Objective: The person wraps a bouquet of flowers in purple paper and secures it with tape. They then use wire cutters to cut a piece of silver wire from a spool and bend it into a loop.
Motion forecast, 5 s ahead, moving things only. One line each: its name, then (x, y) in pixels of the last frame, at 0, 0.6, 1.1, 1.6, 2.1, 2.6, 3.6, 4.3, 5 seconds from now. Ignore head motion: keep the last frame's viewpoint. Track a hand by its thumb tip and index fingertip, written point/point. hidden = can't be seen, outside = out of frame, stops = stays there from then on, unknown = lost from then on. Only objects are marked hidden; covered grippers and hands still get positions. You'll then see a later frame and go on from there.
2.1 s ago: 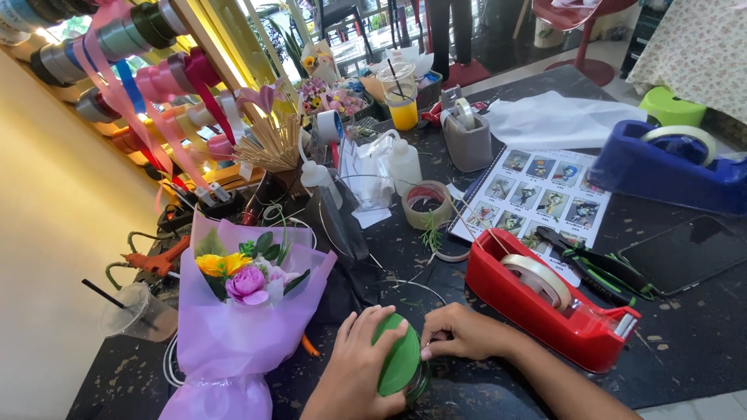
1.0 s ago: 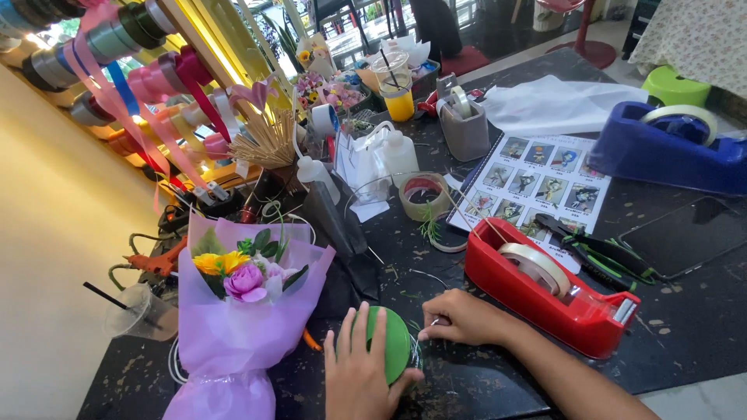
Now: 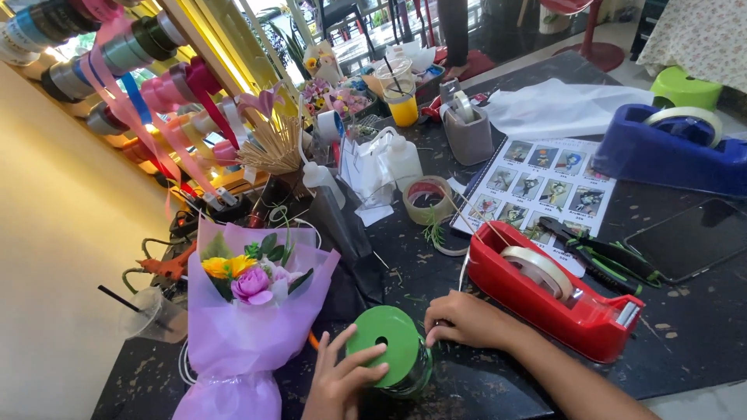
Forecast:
green spool of silver wire: (391, 352) (387, 353) (384, 349) (365, 349) (366, 351) (364, 350) (388, 354) (393, 352) (397, 347)
left hand: (374, 378)/(385, 373) (381, 375)/(392, 358) (414, 380)/(392, 363) (378, 381)/(358, 363) (379, 382)/(361, 363) (388, 375)/(359, 361) (393, 388)/(394, 360) (379, 384)/(390, 361) (407, 393)/(386, 349)
right hand: (424, 342)/(428, 341) (419, 344)/(429, 343) (426, 351)/(435, 339) (421, 361)/(420, 358) (417, 344)/(416, 344) (420, 339)/(423, 345) (429, 329)/(431, 331) (426, 337)/(431, 334) (425, 332)/(432, 327)

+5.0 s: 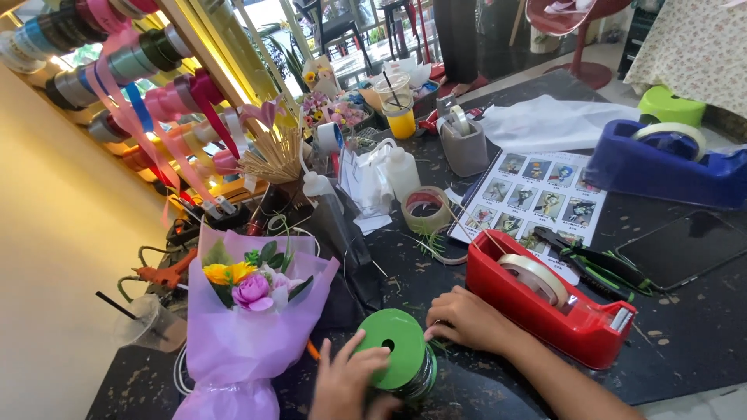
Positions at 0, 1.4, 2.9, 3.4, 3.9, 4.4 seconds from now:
green spool of silver wire: (397, 354) (395, 374) (396, 332) (398, 329) (386, 326) (391, 323)
left hand: (407, 400)/(386, 355) (417, 401)/(405, 364) (384, 362)/(384, 347) (409, 357)/(386, 346) (415, 349)/(381, 329) (406, 365)/(382, 331)
right hand: (424, 339)/(432, 334) (425, 339)/(437, 339) (430, 325)/(431, 328) (428, 334)/(432, 330) (420, 338)/(424, 336) (425, 331)/(428, 328)

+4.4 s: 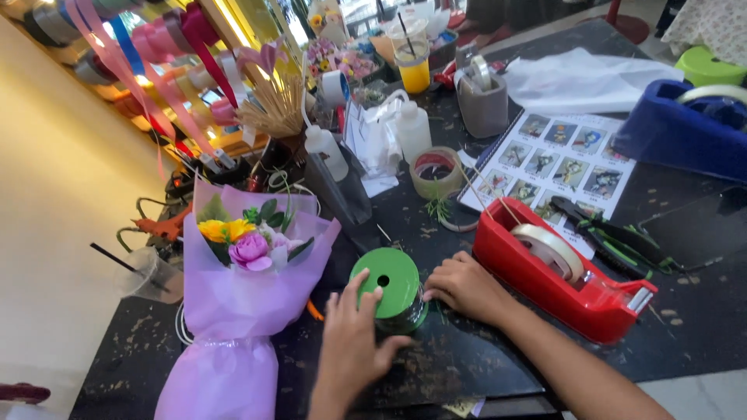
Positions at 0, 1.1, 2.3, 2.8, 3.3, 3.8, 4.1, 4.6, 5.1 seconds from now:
green spool of silver wire: (389, 289) (387, 309) (386, 314) (385, 324) (387, 316) (378, 317) (374, 322) (379, 330) (382, 331)
left hand: (401, 332)/(378, 296) (370, 335)/(393, 322) (400, 348)/(369, 315) (388, 367)/(371, 318) (376, 344)/(340, 285) (410, 347)/(338, 296) (420, 348)/(330, 312) (404, 350)/(336, 302) (389, 350)/(342, 294)
right hand: (423, 297)/(426, 294) (420, 308)/(432, 302) (417, 320)/(428, 309) (414, 306)/(428, 299) (422, 301)/(431, 294) (410, 332)/(420, 315) (400, 337)/(414, 323) (416, 307)/(430, 301) (424, 291)/(433, 297)

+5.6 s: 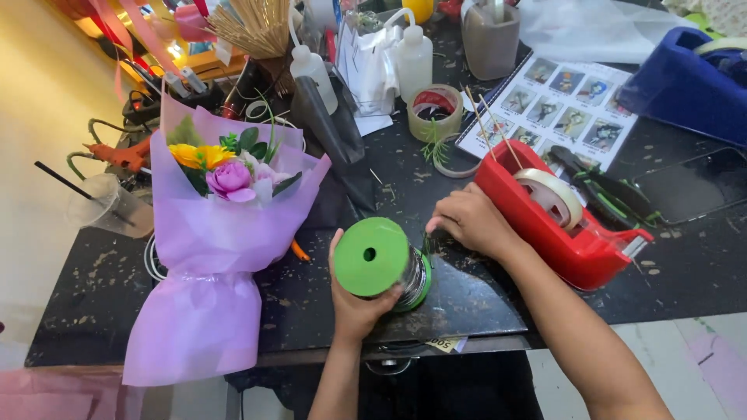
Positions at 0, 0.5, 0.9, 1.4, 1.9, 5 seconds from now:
green spool of silver wire: (381, 264) (358, 253) (366, 253) (391, 244) (389, 250) (350, 285)
piece of silver wire: hidden (433, 271) (459, 331) (495, 312) (547, 309) (465, 327)
left hand: (404, 291)/(337, 231) (387, 295)/(307, 239) (379, 289)/(319, 237) (388, 283)/(387, 251) (407, 280)/(408, 258) (378, 306)/(383, 296)
right hand: (424, 225)/(437, 227) (464, 264)/(476, 265) (512, 337)/(521, 339) (576, 344)/(580, 348) (687, 336)/(691, 343) (692, 212)/(697, 202)

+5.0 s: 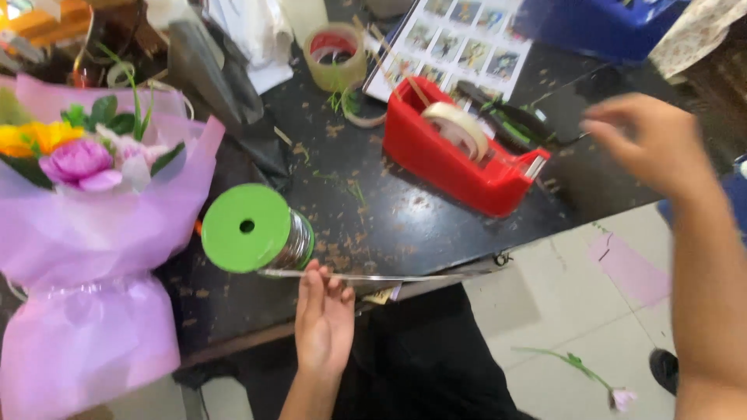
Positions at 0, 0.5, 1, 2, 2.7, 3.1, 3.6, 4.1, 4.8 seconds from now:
black and green wire cutters: (505, 115) (524, 114) (475, 242) (333, 304) (323, 309) (318, 327) (347, 314) (358, 305) (359, 316)
piece of silver wire: (403, 278) (407, 285) (407, 319) (401, 291) hidden hidden (410, 312) (458, 319) (451, 403)
left hand: (311, 276)/(314, 265) (316, 280)/(319, 268) (345, 302)/(340, 301) (440, 286)/(426, 315) (445, 289)/(432, 304) (443, 295)/(431, 301) (438, 300)/(427, 295) (446, 310)/(438, 324) (431, 384)/(426, 389)
right hand: (589, 127)/(593, 117) (514, 114)/(526, 105) (528, 268)/(503, 255) (412, 291)/(410, 283) (395, 301)/(396, 292) (392, 288)/(366, 281) (404, 327)/(391, 283) (421, 277)/(402, 272) (425, 314)/(391, 294)

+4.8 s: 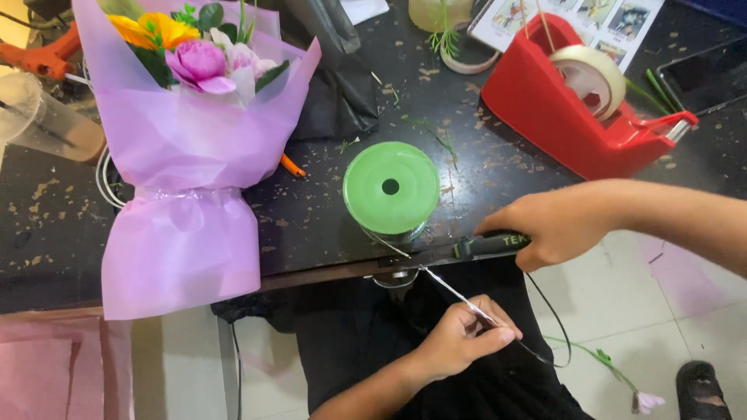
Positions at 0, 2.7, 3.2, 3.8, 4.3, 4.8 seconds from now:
black and green wire cutters: (469, 247) (525, 210) (506, 163) (511, 167) (521, 179) (521, 179)
piece of silver wire: (531, 352) hidden (352, 111) (427, 26) (420, 99) (420, 99)
right hand: (523, 261)/(478, 241) (519, 237)/(528, 199) (486, 185)/(527, 152) (492, 185)/(520, 143) (431, 274)/(470, 176) (393, 343)/(390, 295)

